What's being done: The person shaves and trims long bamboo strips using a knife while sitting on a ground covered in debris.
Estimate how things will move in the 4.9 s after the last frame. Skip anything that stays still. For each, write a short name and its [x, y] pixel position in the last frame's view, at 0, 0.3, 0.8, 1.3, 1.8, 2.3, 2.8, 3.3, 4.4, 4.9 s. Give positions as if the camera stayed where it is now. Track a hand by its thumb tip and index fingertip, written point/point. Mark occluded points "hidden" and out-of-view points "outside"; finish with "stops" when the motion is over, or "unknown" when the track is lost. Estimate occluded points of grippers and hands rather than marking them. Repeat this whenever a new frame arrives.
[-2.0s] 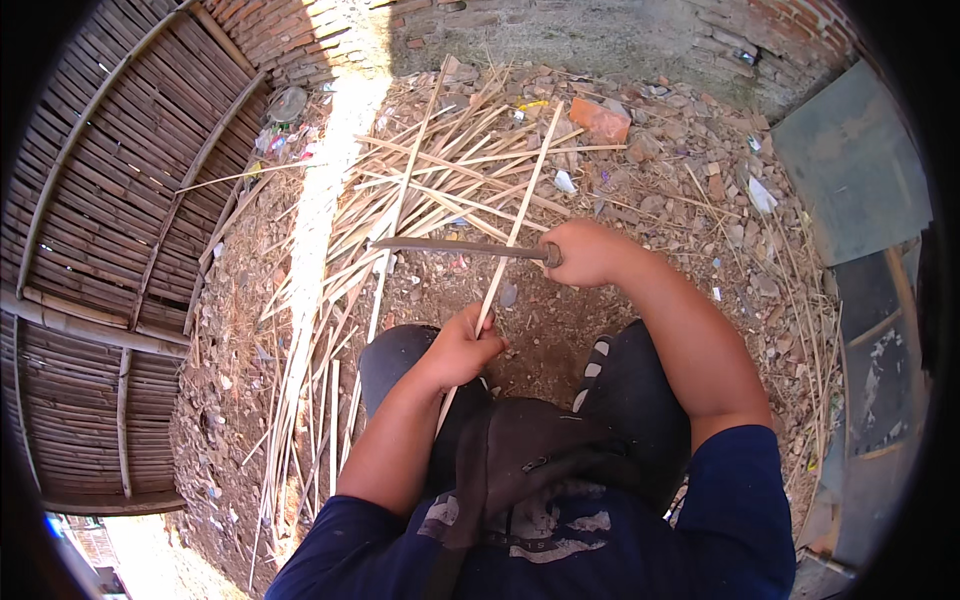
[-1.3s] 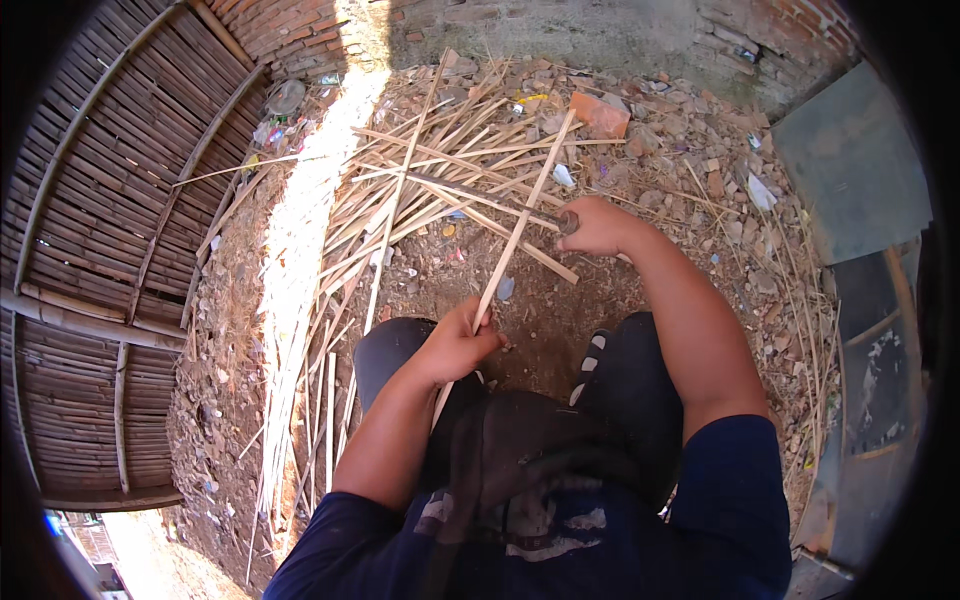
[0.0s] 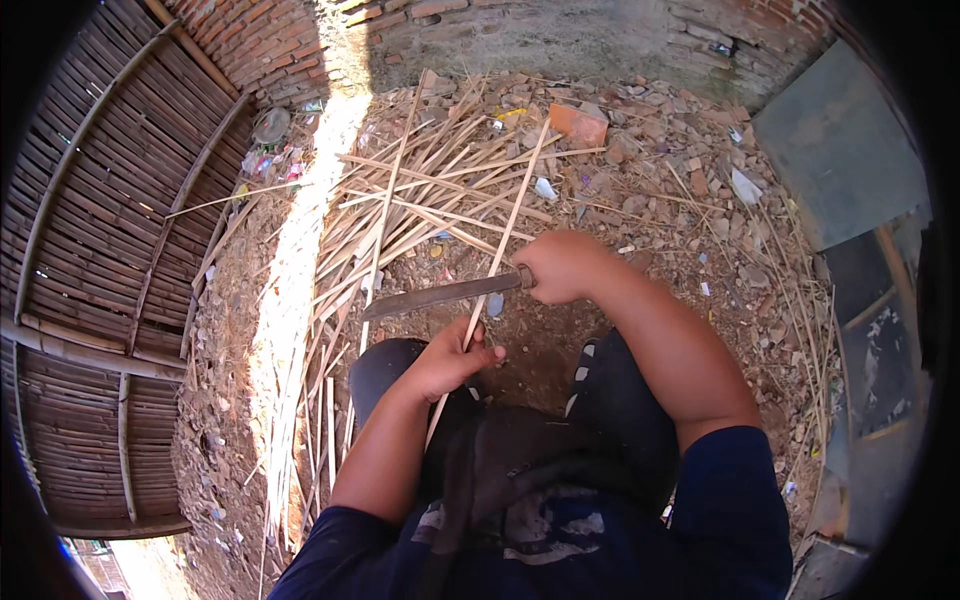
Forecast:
long knife with wooden handle: [462, 289] [497, 195] [550, 175] [506, 187] [524, 194] [501, 220] [486, 236] [484, 231] [475, 256] [485, 238]
right hand: [535, 288]/[536, 268] [550, 252]/[556, 238] [572, 230]/[583, 219] [557, 247]/[567, 231] [563, 243]/[572, 229] [562, 265]/[563, 242] [553, 271]/[554, 254] [548, 273]/[549, 250] [543, 285]/[542, 260] [551, 277]/[555, 257]

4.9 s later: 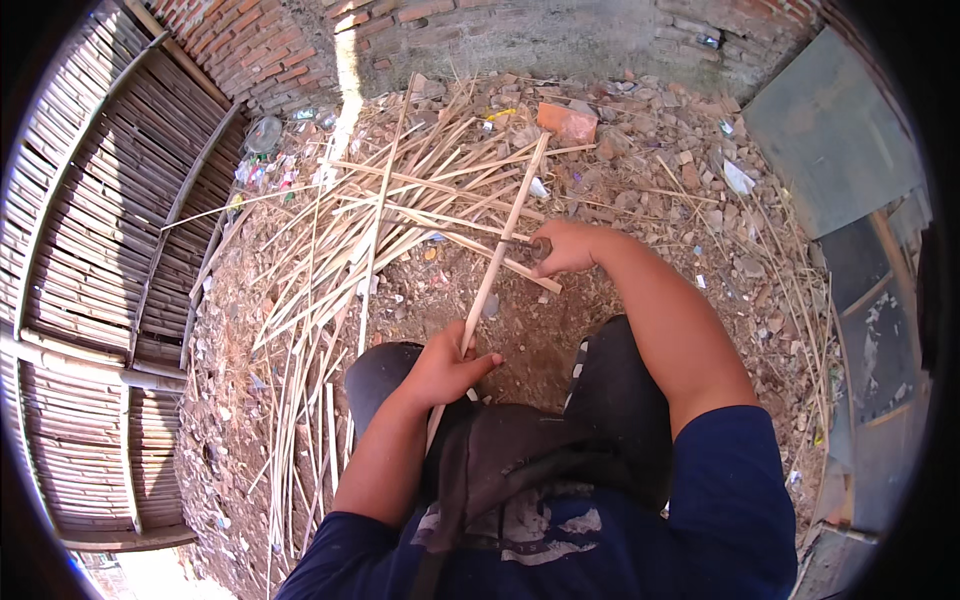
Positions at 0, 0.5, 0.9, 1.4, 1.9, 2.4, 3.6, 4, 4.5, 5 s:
long knife with wooden handle: [473, 240] [491, 208] [469, 258] [540, 174] [557, 165] [607, 172] [632, 216] [637, 219] [582, 255] [502, 281]
narrow pale bamboo strip: [485, 285] [490, 287] [494, 285] [493, 288] [483, 297] [223, 256] [384, 262] [465, 238] stops
left hand: [499, 362]/[473, 353] [498, 364]/[474, 356] [498, 365]/[476, 354] [496, 369]/[475, 357] [493, 360]/[474, 365] [224, 261]/[270, 278] [327, 261]/[329, 262] [375, 286]/[374, 290] [361, 435]/[364, 438] [445, 313]/[439, 316]
right hand: [540, 276]/[543, 256] [544, 267]/[546, 241] [537, 281]/[544, 261] [563, 233]/[569, 216] [563, 218]/[572, 207] [607, 214]/[614, 216] [645, 260]/[650, 246] [646, 260]/[652, 252] [607, 276]/[612, 264] [531, 268]/[544, 256]

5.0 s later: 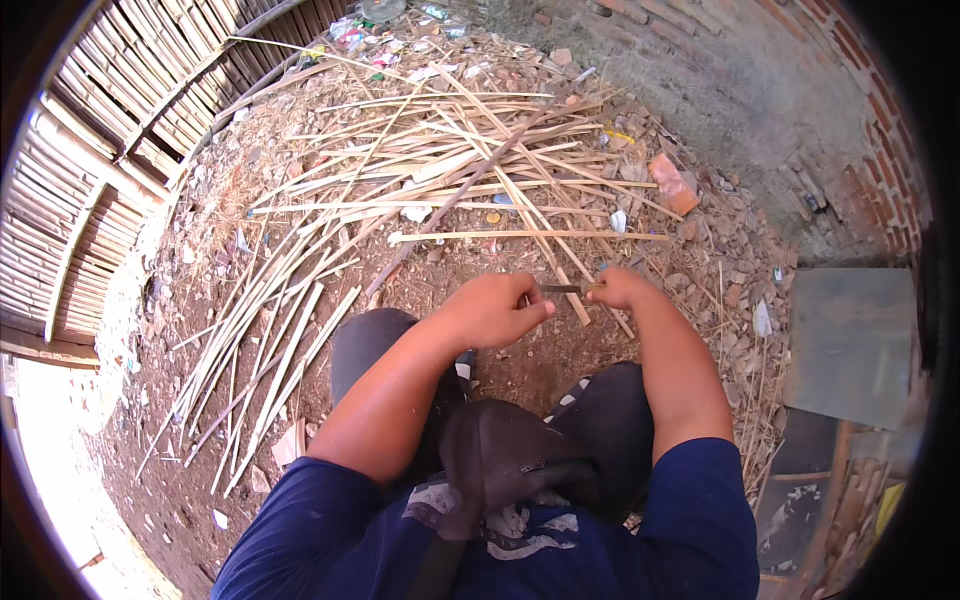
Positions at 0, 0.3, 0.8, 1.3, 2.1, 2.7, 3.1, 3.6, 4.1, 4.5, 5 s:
long knife with wooden handle: [558, 289] [606, 231] [592, 200] [467, 231] [499, 167] [609, 256] [663, 307] [646, 337] [643, 334] [644, 336] [641, 328]
narrow pale bamboo strip: [533, 234] [518, 209] hidden hidden hidden hidden hidden hidden hidden hidden hidden
long bamboo strip with brown back: [465, 187] [465, 187] [465, 187] [465, 187] [426, 183] [374, 222] [374, 222] [374, 222] [374, 222] [374, 222] hidden
flat square-ended bamboo strip: [540, 243] [560, 224] [586, 189] [573, 194] stops
thin bamboo strip: [559, 240] [579, 208] [600, 174] [593, 173] [593, 173] [593, 173] hidden hidden hidden hidden hidden
left hand: [544, 310]/[526, 304] [528, 350]/[519, 343] [532, 361]/[526, 355] [539, 361]/[534, 355] [533, 355]/[528, 350] [525, 322]/[520, 314] [327, 334]/[312, 331] [295, 374]/[285, 367] [292, 378]/[285, 371] [300, 379]/[293, 368] [305, 377]/[292, 365]
right hand: [593, 296]/[605, 292] [615, 253]/[629, 256] [605, 226]/[622, 222] [491, 236]/[504, 227] [513, 189]/[529, 185] [645, 277]/[654, 265] [691, 332]/[696, 338] [671, 352]/[681, 355] stops

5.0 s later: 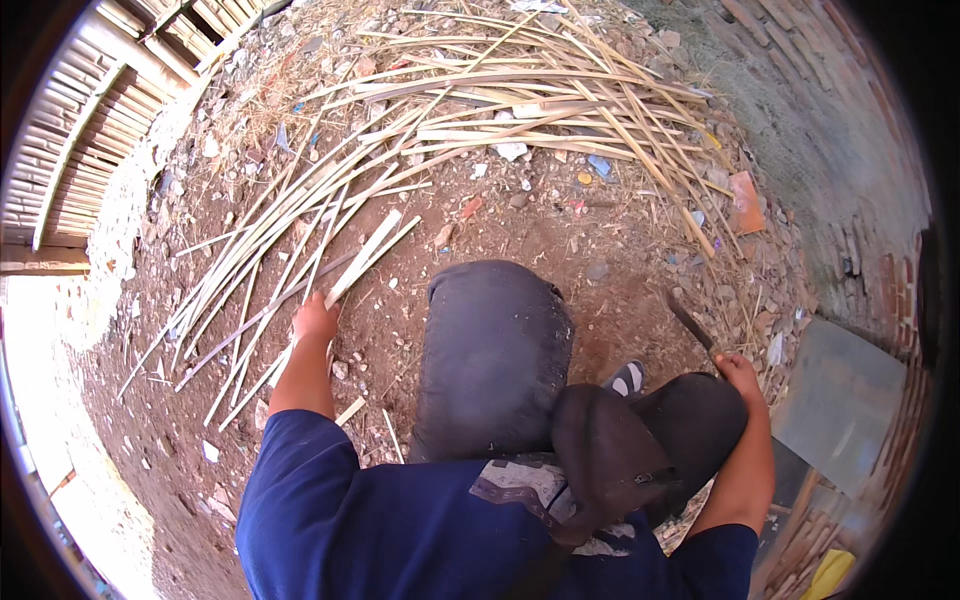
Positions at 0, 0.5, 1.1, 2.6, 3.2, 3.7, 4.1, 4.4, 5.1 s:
long knife with wooden handle: [698, 331] [769, 276] [838, 280] [724, 267] [701, 249] [675, 257] [738, 236] [711, 256] [740, 232]
wide pale bamboo strip: [324, 303] [358, 241] [727, 309] [672, 328] [643, 328] [634, 332] [640, 311] [641, 317] [641, 307]
left hand: [337, 308]/[321, 293] [362, 258]/[342, 233] [717, 321]/[706, 278] [624, 352]/[587, 351] [609, 341]/[570, 340] [606, 344]/[565, 340] [603, 332]/[562, 334] [606, 332]/[563, 337] [597, 328]/[558, 334]
right hand: [718, 359]/[720, 367] [773, 336]/[764, 332] [780, 336]/[786, 314] [724, 332]/[736, 314] [712, 322]/[720, 304] [709, 322]/[716, 303] [727, 308]/[736, 293] [710, 322]/[719, 300] [725, 307]/[733, 298]

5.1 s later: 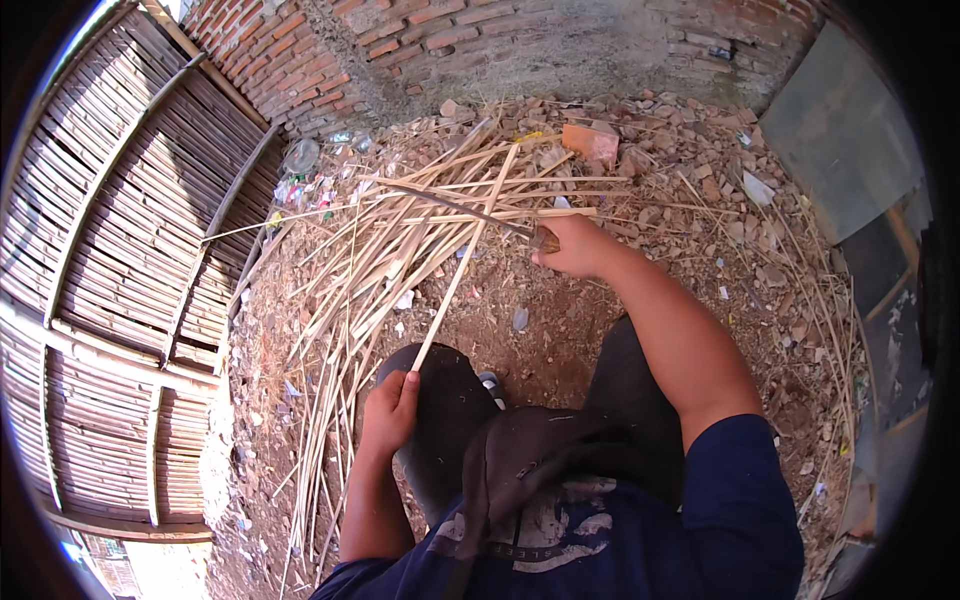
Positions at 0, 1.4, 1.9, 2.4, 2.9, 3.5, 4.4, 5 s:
long knife with wooden handle: [477, 214] [483, 216] [484, 221] [463, 276] [464, 285] [461, 321] [464, 298] [469, 300]
right hand: [536, 261]/[544, 245] [548, 257]/[546, 248] [547, 264]/[549, 256] [539, 292]/[535, 283] [538, 294]/[538, 283] [535, 316]/[534, 297] [537, 298]/[543, 282] [542, 296]/[544, 276]

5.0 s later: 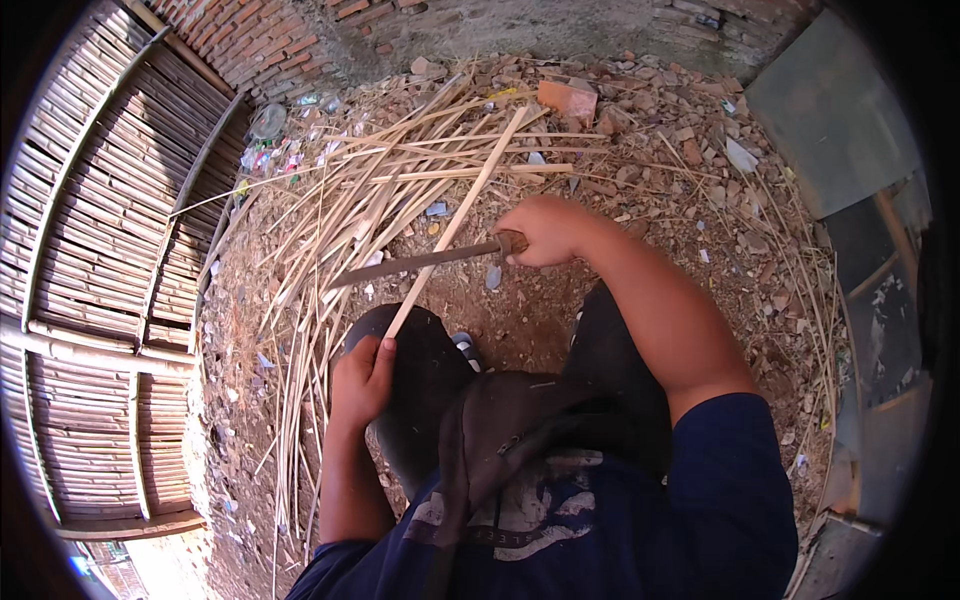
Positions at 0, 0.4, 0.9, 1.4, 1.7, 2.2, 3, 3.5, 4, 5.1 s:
long knife with wooden handle: [439, 256] [440, 243] [431, 248] [429, 252] [452, 179] [454, 168] [437, 205] [434, 219] [442, 185] [483, 155]
right hand: [518, 252]/[519, 231] [520, 249]/[524, 229] [503, 259]/[509, 241] [503, 263]/[505, 245] [510, 235]/[512, 219] [509, 227]/[520, 213] [505, 246]/[509, 234] [507, 255]/[504, 239] [504, 233]/[505, 221] [511, 212]/[518, 197]

